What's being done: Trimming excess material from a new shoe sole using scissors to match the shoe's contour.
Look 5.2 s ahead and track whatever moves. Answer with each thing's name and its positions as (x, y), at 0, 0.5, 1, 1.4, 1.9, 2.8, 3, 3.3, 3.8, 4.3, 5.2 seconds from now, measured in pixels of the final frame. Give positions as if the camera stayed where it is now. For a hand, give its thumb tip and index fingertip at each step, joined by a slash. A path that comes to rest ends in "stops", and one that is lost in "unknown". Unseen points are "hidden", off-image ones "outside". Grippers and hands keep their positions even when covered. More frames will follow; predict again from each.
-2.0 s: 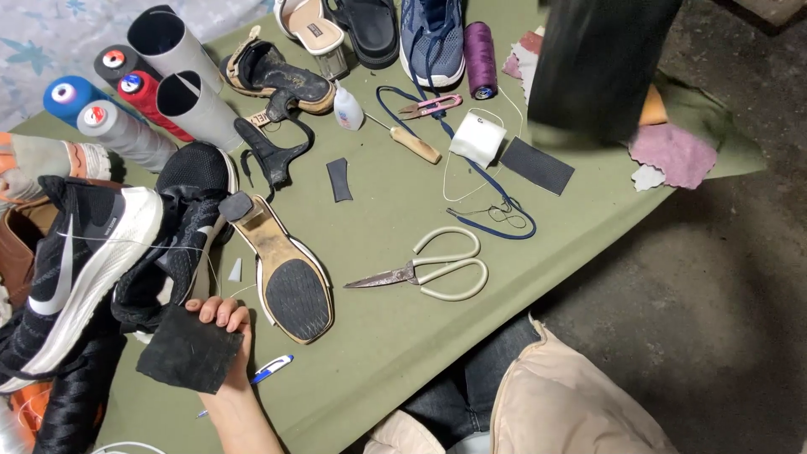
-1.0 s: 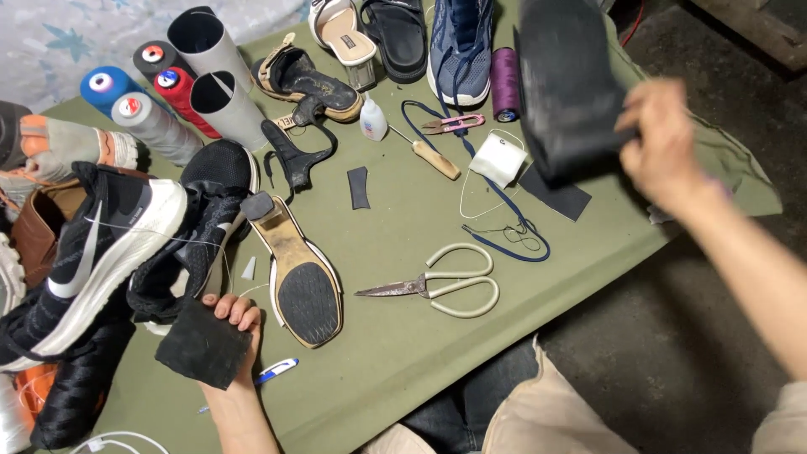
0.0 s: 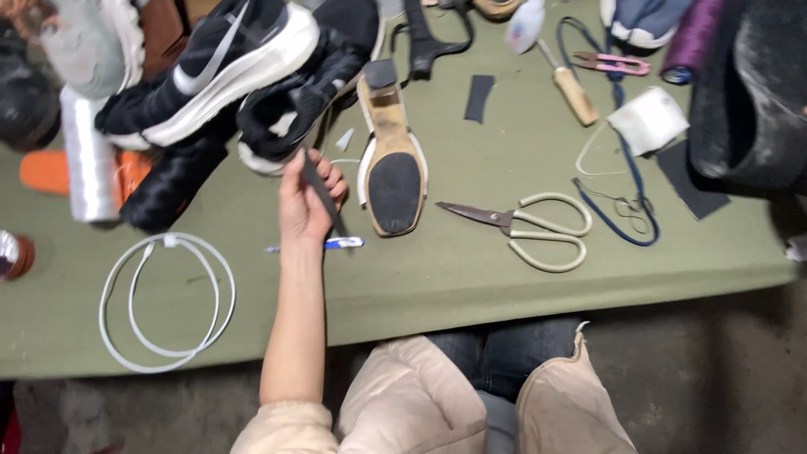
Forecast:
black rubber sole patch: (320, 189) (384, 191) (459, 165) (461, 164) (428, 184) (547, 97) (529, 99) (455, 139) (446, 135) (436, 134) (426, 113)
white sandal with clear heel: (388, 149) (388, 149) (388, 149) (388, 149) (387, 136) (429, 77) (427, 67) (419, 67) (418, 71) (411, 68) (402, 61)
blue and white pen: (323, 245) (323, 245) (323, 245) (272, 224) (247, 199) stops
left hand: (302, 153)/(313, 159) (376, 132)/(368, 127) (375, 223)/(353, 171) (302, 212)/(302, 199) (369, 186)/(356, 175) (421, 140)/(405, 96) (421, 136)/(408, 76) (417, 146)/(400, 75) (412, 148)/(398, 79) (413, 141)/(393, 67) (406, 130)/(386, 72)
right hand: (795, 158)/(775, 110) (539, 172)/(505, 154) (468, 163)/(468, 163) (474, 168)/(468, 160) (436, 184)/(434, 179) (549, 102)/(550, 89) (536, 101)/(543, 86) (462, 136)/(470, 120) (445, 131)/(456, 118) (436, 128)/(448, 115) (408, 144)/(439, 76)

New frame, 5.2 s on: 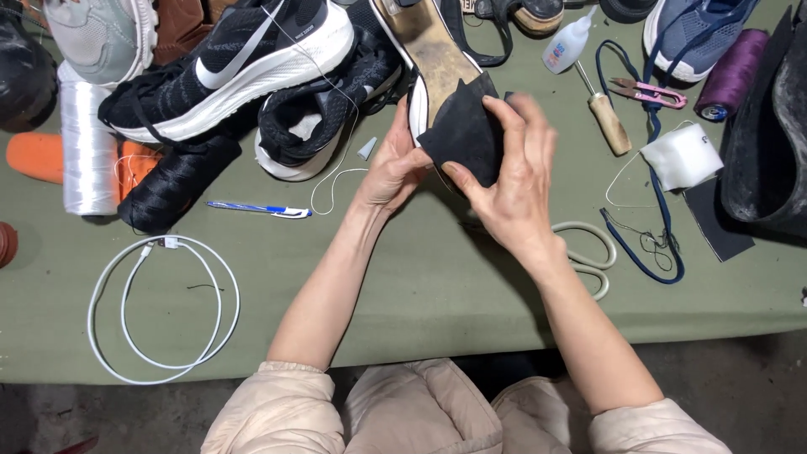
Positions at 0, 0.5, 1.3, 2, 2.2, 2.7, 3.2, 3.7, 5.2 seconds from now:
black rubber sole patch: (464, 134) (481, 144) (473, 139) (448, 148) (449, 147) (440, 146) (424, 153) (422, 152) (446, 175)
white sandal with clear heel: (441, 76) (444, 77) (444, 77) (439, 76) (442, 73) (433, 71) (413, 71) (412, 71) (451, 94)
left hand: (439, 149)/(421, 85) (443, 150)/(421, 81) (444, 147)/(424, 80) (431, 157)/(413, 82) (431, 156)/(413, 80) (430, 155)/(408, 79) (409, 155)/(401, 97) (412, 153)/(394, 82) (454, 160)/(437, 103)
right hand: (443, 165)/(486, 98) (503, 134)/(514, 121) (484, 134)/(502, 112) (464, 148)/(499, 104) (463, 149)/(499, 108) (452, 149)/(488, 110) (452, 174)/(483, 148) (464, 171)/(477, 162) (473, 131)/(482, 118)

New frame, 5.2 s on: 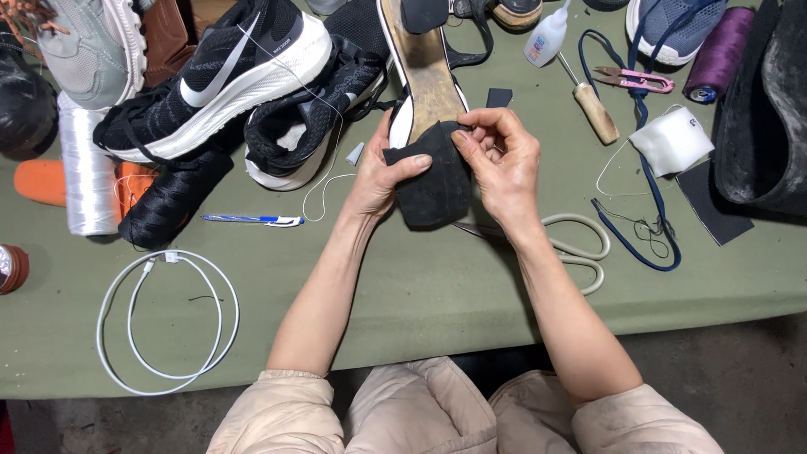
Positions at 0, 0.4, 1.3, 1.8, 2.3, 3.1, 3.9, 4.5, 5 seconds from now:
black rubber sole patch: (431, 175) (430, 177) (423, 172) (429, 174) (427, 182) (426, 193) (426, 172) (422, 178) (403, 167)
white sandal with clear heel: (429, 96) (426, 98) (423, 95) (430, 95) (429, 108) (435, 129) (412, 95) (371, 107) (343, 104)
left hand: (438, 160)/(418, 105) (434, 149)/(418, 113) (426, 146)/(412, 109) (438, 158)/(418, 114) (434, 160)/(416, 130) (433, 169)/(420, 150) (422, 164)/(399, 111) (415, 176)/(400, 124) (393, 164)/(373, 119)
right hand: (454, 130)/(463, 117) (453, 129)/(460, 120) (442, 232)/(439, 110) (441, 233)/(448, 111) (429, 240)/(448, 124) (426, 243)/(451, 147) (445, 174)/(457, 139) (433, 179)/(444, 144) (435, 170)/(449, 163)

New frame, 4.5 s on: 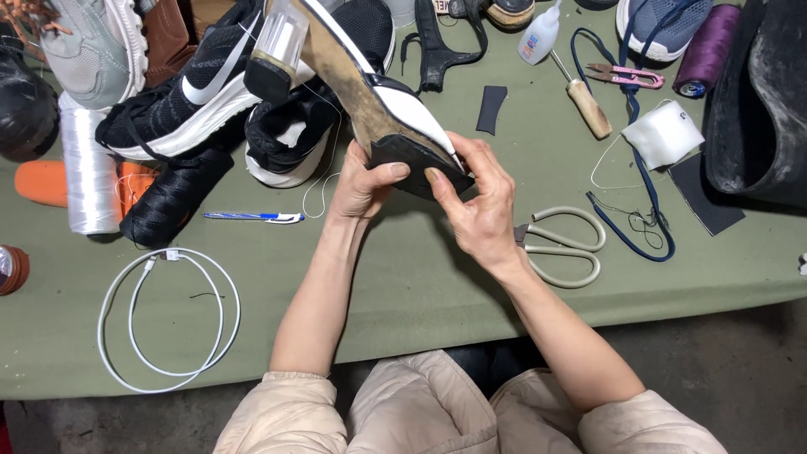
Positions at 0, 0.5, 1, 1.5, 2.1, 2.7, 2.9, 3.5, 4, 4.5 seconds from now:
black rubber sole patch: (419, 170) (400, 159) (401, 156) (413, 142) (476, 108) (490, 108) (490, 106) (462, 105) (438, 117) (438, 109)
white sandal with clear heel: (368, 101) (340, 98) (344, 96) (359, 87) (407, 50) (416, 58) (417, 56) (414, 46) (390, 53) (388, 42)
large scissors with gray handles: (526, 237) (526, 237) (526, 237) (526, 237) (526, 237) (526, 237) (526, 237) (526, 237) (529, 240) (591, 193)
left hand: (412, 169)/(397, 119) (390, 157)/(370, 113) (391, 150)/(375, 115) (405, 128)/(387, 101) (476, 89)/(450, 69) (498, 106)/(467, 88) (499, 104)/(468, 85) (446, 87)/(439, 65) (431, 95)/(411, 71) (428, 88)/(414, 72)
right hand: (429, 169)/(439, 135) (431, 161)/(444, 154) (435, 157)/(445, 151) (447, 143)/(461, 137) (485, 147)/(479, 151) (483, 142)/(478, 150) (483, 141)/(479, 150) (515, 208)/(516, 190) (563, 262)/(563, 241) (559, 231)/(593, 204)

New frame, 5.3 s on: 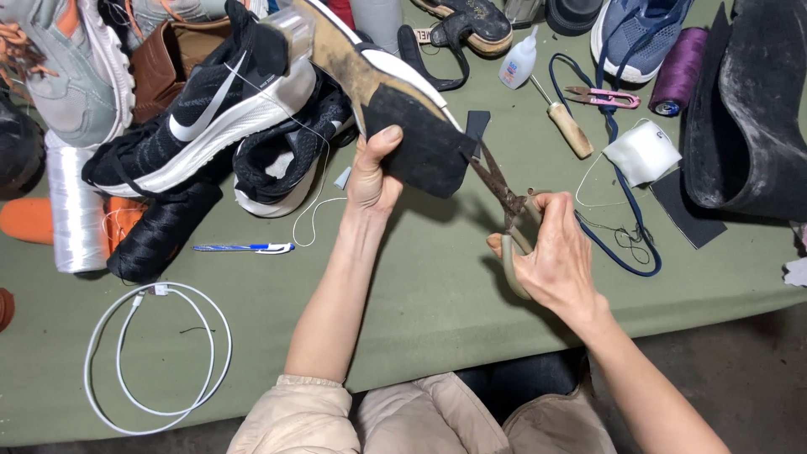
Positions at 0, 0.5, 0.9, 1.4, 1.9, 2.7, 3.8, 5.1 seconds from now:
black rubber sole patch: (420, 144) (391, 165) (394, 158) (427, 144) (433, 142) (435, 144) (444, 152) (416, 152)
white sandal with clear heel: (367, 83) (358, 97) (358, 95) (377, 83) (385, 81) (385, 87) (398, 88) (384, 92)
large scissors with gray handles: (514, 209) (503, 238) (512, 232) (522, 212) (516, 206) (514, 207) (515, 202) (549, 169)
left hand: (406, 129)/(394, 105) (380, 147)/(378, 120) (380, 148)/(379, 118) (416, 130)/(406, 105) (423, 127)/(410, 107) (427, 126)/(410, 106) (443, 133)/(422, 112) (407, 138)/(400, 118)
right hand: (488, 238)/(533, 214) (470, 264)/(518, 231) (479, 253)/(526, 227) (491, 234)/(533, 216) (484, 227)/(526, 209) (488, 223)/(530, 225) (487, 217)/(530, 219) (531, 190)/(563, 197)

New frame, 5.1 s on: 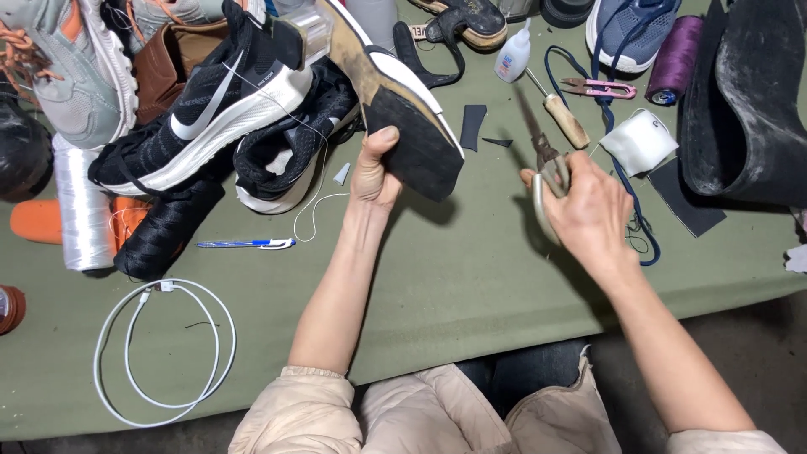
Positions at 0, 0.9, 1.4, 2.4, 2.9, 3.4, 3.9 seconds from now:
black rubber sole patch: (414, 145) (425, 165) (424, 155) (445, 153) (440, 151) (447, 151) (446, 169)
white sandal with clear heel: (381, 86) (390, 97) (396, 84) (419, 91) (416, 85) (428, 86) (441, 97)
left hand: (405, 131)/(397, 111) (415, 155)/(407, 121) (419, 137)/(407, 111) (455, 142)/(434, 117) (448, 123)/(425, 108) (462, 135)/(435, 115) (467, 153)/(444, 128)
right hand: (529, 180)/(561, 186) (458, 165)/(452, 153) (455, 158)/(449, 145) (458, 150)/(462, 137) (455, 146)/(464, 150) (462, 151)/(468, 152) (532, 183)/(538, 148)

